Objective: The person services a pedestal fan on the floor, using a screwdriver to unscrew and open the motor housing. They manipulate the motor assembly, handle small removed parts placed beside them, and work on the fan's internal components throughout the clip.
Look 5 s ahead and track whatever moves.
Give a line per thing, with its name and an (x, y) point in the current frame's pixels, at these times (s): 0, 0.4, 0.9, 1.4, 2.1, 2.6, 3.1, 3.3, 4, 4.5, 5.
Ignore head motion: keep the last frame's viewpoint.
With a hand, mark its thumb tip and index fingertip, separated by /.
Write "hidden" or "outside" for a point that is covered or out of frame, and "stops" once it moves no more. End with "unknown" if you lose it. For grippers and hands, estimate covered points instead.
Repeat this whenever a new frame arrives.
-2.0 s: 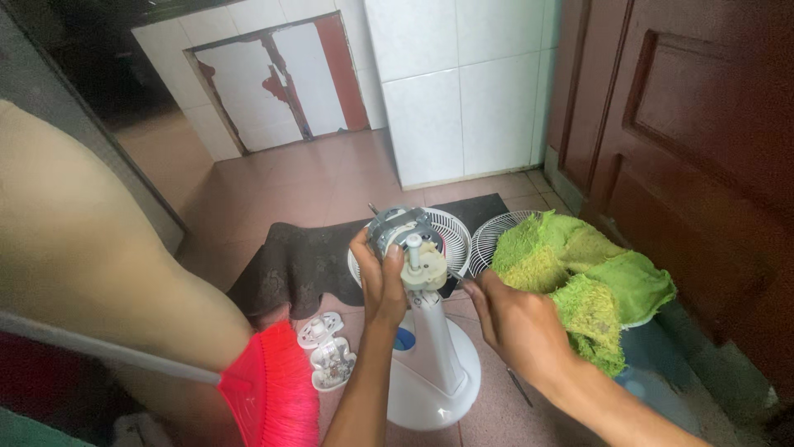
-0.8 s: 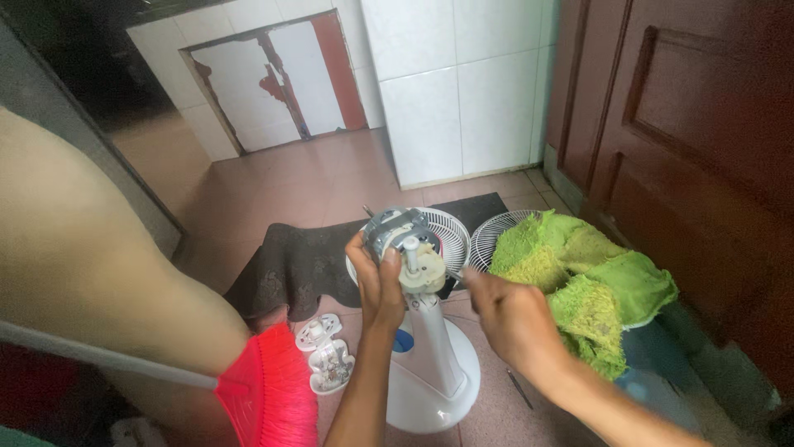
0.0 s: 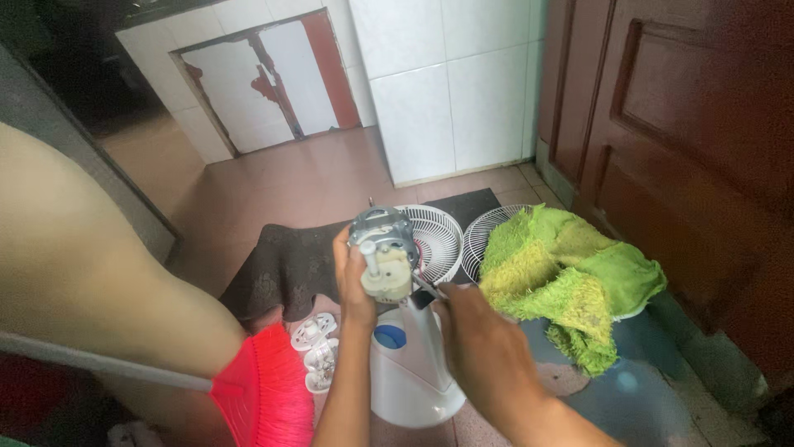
screwdriver: (437, 293) (415, 301) (433, 291) (427, 312) (415, 304) (430, 289) (431, 288) (439, 295) (427, 281) (432, 286) (429, 279)
left hand: (354, 247)/(361, 226) (348, 246)/(360, 226) (362, 248)/(360, 224) (346, 247)/(365, 223) (351, 245)/(366, 222) (374, 253)/(368, 224) stops
right hand: (441, 312)/(444, 289) (420, 327)/(425, 301) (433, 300)/(437, 297) (426, 320)/(430, 310) (418, 320)/(421, 306) (444, 326)/(438, 292) (436, 290)/(439, 292) (445, 285)/(450, 306) (427, 284)/(436, 293) (438, 292)/(436, 293) (440, 307)/(435, 279)

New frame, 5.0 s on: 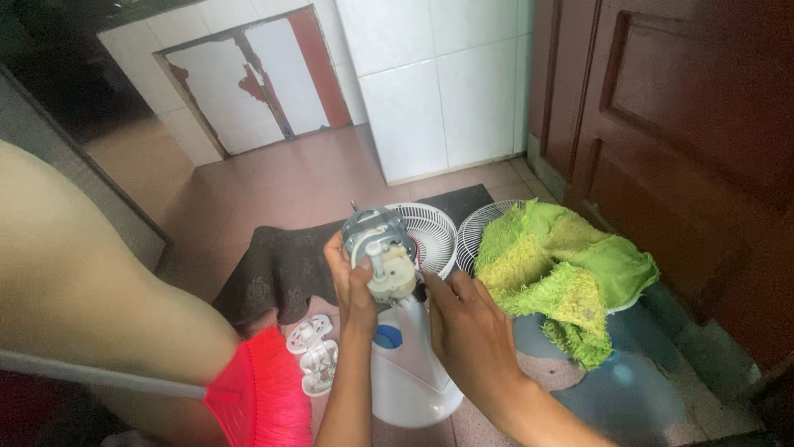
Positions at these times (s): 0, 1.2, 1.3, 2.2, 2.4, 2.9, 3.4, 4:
screwdriver: (422, 277) (469, 272) (478, 272) (451, 221) (450, 219) (461, 229) (468, 240) (475, 243)
black capacitor with wires: hidden (443, 276) (450, 276) (432, 245) (434, 245) (438, 235) (439, 246) (450, 255)
left hand: (366, 259)/(350, 229) (382, 251)/(361, 229) (382, 251)/(361, 229) (434, 272)/(403, 253) (442, 266)/(417, 247) (437, 282)/(404, 265) (428, 285)/(410, 263) (430, 280)/(411, 262)
right hand: (434, 305)/(428, 277) (448, 278)/(443, 270) (456, 276)/(452, 268) (427, 221)/(444, 241) (434, 220)/(444, 241) (449, 236)/(438, 248) (452, 253)/(439, 240) (466, 260)/(445, 242)

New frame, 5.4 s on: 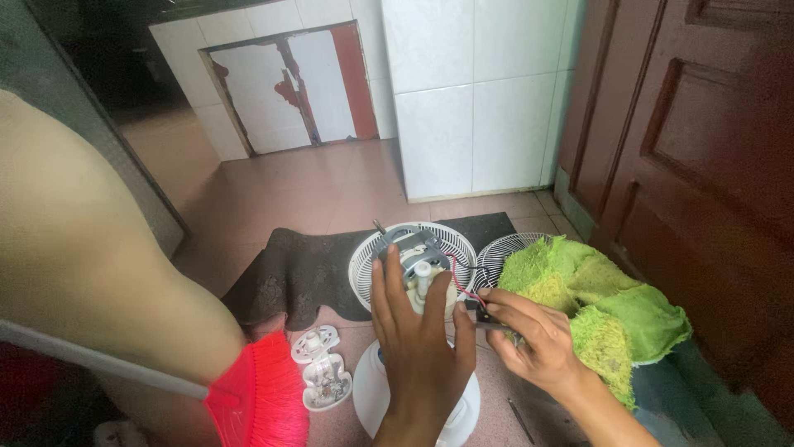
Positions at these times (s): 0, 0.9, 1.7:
black capacitor with wires: (485, 312) (474, 303) (474, 298)
left hand: (458, 310)/(446, 275) (454, 320)/(436, 297) (457, 320)/(409, 286)
right hand: (487, 322)/(498, 304) (473, 322)/(484, 287) (480, 320)/(473, 291)

